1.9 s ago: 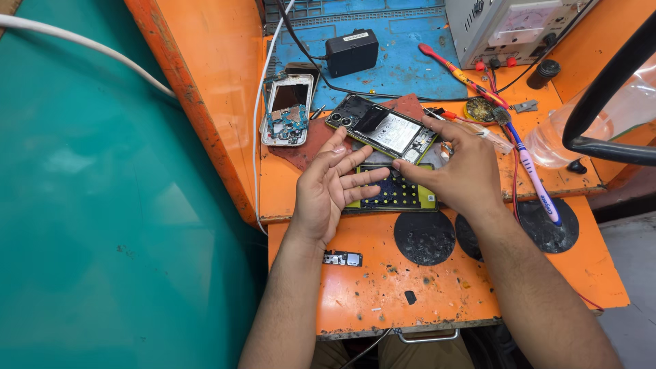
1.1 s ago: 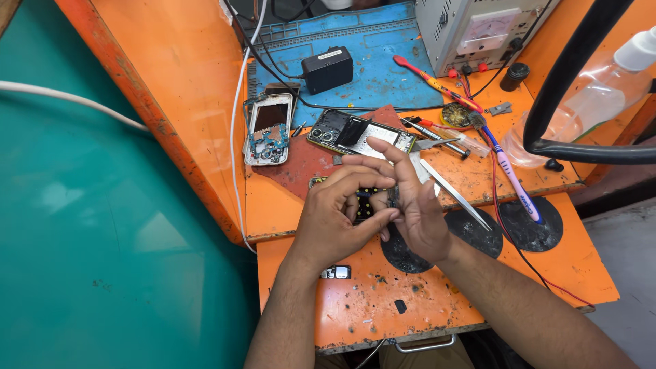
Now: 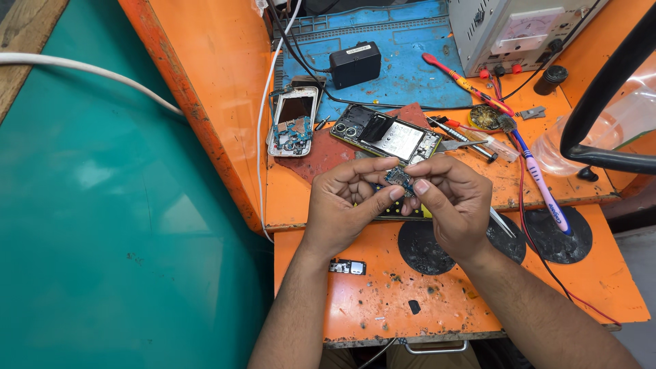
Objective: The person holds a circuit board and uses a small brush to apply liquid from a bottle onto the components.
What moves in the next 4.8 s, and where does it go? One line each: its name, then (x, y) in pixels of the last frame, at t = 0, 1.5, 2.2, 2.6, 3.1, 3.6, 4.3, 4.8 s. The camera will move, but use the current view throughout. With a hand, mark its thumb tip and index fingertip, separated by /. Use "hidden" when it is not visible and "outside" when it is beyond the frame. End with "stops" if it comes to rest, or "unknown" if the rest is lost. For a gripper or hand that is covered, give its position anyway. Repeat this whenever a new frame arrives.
small blue circuit board: (400, 180) (364, 165) (363, 166) (364, 168) (363, 167) (357, 172) (364, 196) (364, 195)
pink and blue toothbrush: (535, 173) (499, 126) (493, 147) outside outside outside outside outside
left hand: (396, 193)/(394, 162) (355, 165)/(368, 143) (353, 171)/(368, 147) (354, 169)/(369, 149) (352, 169)/(369, 149) (342, 170)/(368, 150) (347, 200)/(374, 173) (351, 199)/(371, 172)
right hand: (422, 183)/(411, 173) (509, 141)/(515, 130) (493, 157)/(493, 139) (582, 173)/outside (636, 129)/outside outside outside outside/(653, 7)

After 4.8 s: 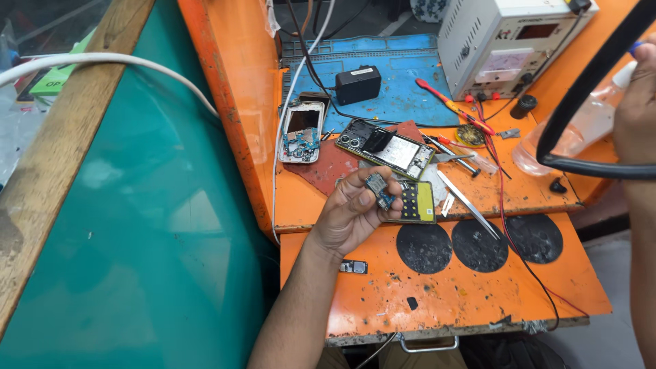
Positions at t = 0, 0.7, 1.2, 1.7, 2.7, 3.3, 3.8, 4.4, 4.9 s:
small blue circuit board: (379, 191) (394, 192) (413, 201) (409, 197) (409, 198) (409, 186) (412, 196) (409, 194) (399, 201)
pink and blue toothbrush: (641, 51) (527, 210) (443, 189) (444, 188) (440, 192) (429, 201) (429, 205) (431, 203) (458, 200)
left hand: (367, 193)/(385, 171) (383, 192)/(403, 174) (404, 200)/(423, 191) (398, 196)/(413, 175) (398, 192)/(412, 182) (403, 202)/(411, 170) (414, 214)/(417, 184) (410, 208)/(413, 181) (387, 207)/(395, 184)
right hand: (637, 52)/(613, 48) (487, 203)/(506, 206) (427, 175)/(439, 175) (438, 185)/(445, 176) (426, 180)/(435, 179) (427, 197)/(432, 192) (427, 204)/(437, 196) (424, 206)/(431, 194) (456, 207)/(469, 193)

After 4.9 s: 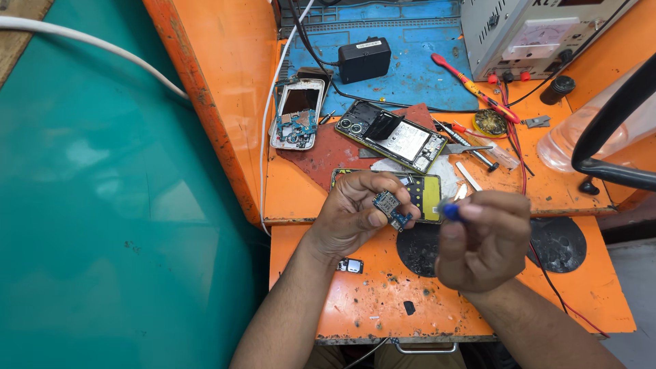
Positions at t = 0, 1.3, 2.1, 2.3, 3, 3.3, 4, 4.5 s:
small blue circuit board: (392, 210) (402, 195) (407, 193) (406, 191) (407, 187) (406, 188) (405, 186) (398, 196)
pink and blue toothbrush: (459, 214) (448, 237) (449, 229) (449, 226) (449, 224) (446, 224) (449, 225) (453, 227)
left hand: (377, 217)/(389, 189) (395, 202)/(386, 188) (399, 202)/(396, 190) (398, 198)/(396, 187) (400, 196)/(398, 185) (405, 203)/(399, 192) (397, 191)/(394, 183) (379, 181)/(385, 179)
right hand: (457, 223)/(474, 207) (409, 208)/(420, 197) (413, 206)/(423, 195) (410, 202)/(422, 193) (412, 204)/(422, 195) (410, 202)/(422, 189) (412, 201)/(418, 191) (420, 199)/(420, 192)

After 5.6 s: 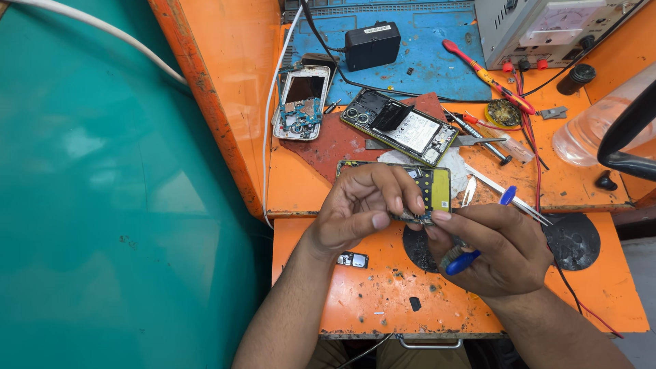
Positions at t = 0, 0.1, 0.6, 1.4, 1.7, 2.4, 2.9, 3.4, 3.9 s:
left hand: (381, 219)/(394, 210) (383, 222)/(391, 215) (382, 221)/(385, 222) (385, 217)/(393, 214) (386, 213)/(395, 207) (387, 209)/(395, 203) (386, 206)/(396, 200) (386, 201)/(404, 187) (398, 232)/(409, 199)
right hand: (428, 222)/(443, 215) (431, 224)/(446, 218) (431, 223)/(444, 222) (429, 219)/(445, 212) (431, 219)/(446, 212) (430, 223)/(450, 218) (426, 229)/(449, 216) (417, 233)/(439, 212) (435, 219)/(456, 222)

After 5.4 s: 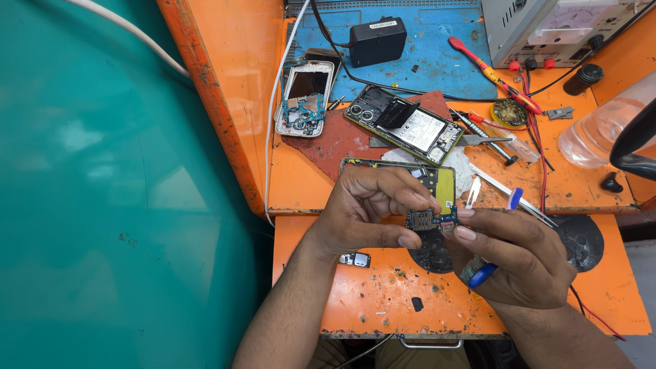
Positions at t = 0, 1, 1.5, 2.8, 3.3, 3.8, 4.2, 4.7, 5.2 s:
small blue circuit board: (433, 220) (433, 221) (431, 218) (382, 148) (361, 137) (363, 148) (366, 157) (369, 170) (377, 165)
pink and blue toothbrush: (494, 246) (495, 247) (493, 243) (502, 205) (560, 264) outside outside hidden hidden
left hand: (412, 242)/(414, 211) (412, 234)/(409, 211) (407, 217)/(405, 208) (363, 147)/(359, 154) (349, 149)/(339, 154) (348, 166)/(352, 159) (344, 175)/(355, 167) (347, 183)/(343, 194) (349, 178)/(348, 186)
right hand: (441, 228)/(464, 229) (447, 223)/(472, 230) (448, 219)/(468, 218) (446, 202)/(457, 188) (509, 277)/(496, 260) outside outside (410, 292)/(411, 284) (422, 275)/(422, 268)

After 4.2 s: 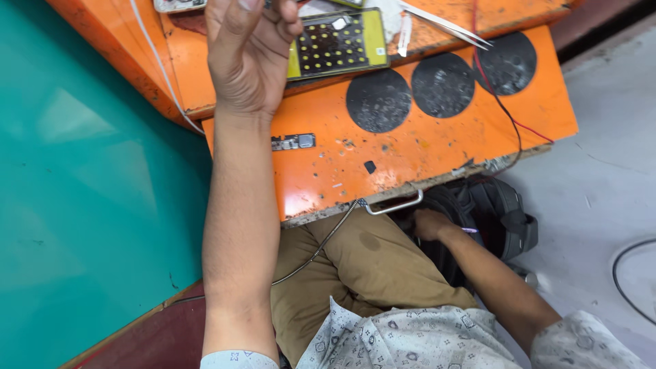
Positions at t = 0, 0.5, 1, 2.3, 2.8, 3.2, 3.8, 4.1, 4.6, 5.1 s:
small blue circuit board: outside outside outside outside outside (317, 14) hidden hidden hidden hidden
pink and blue toothbrush: (463, 230) hidden hidden (488, 150) (449, 98) (502, 128) (442, 186) (429, 195) (412, 202) (410, 206)
brown glass bottle with yellow label: hidden hidden hidden (452, 165) (390, 83) (410, 101) (423, 98) (389, 74) (384, 64) (374, 64)
left hand: (247, 1)/outside (252, 7)/(254, 31) (254, 4)/(261, 24) outside (317, 9)/outside (342, 32)/outside (412, 124)/(420, 65) (393, 100)/(429, 50) (401, 91)/(429, 66) (394, 94)/(415, 71)
right hand: (416, 238)/(417, 230) (372, 164)/(372, 157) (381, 146)/(380, 140) (461, 165)/(455, 144) (402, 92)/(408, 53) (521, 124)/(507, 98) (448, 137)/(430, 114) (430, 150)/(414, 125) (415, 158)/(395, 132) (411, 165)/(391, 135)

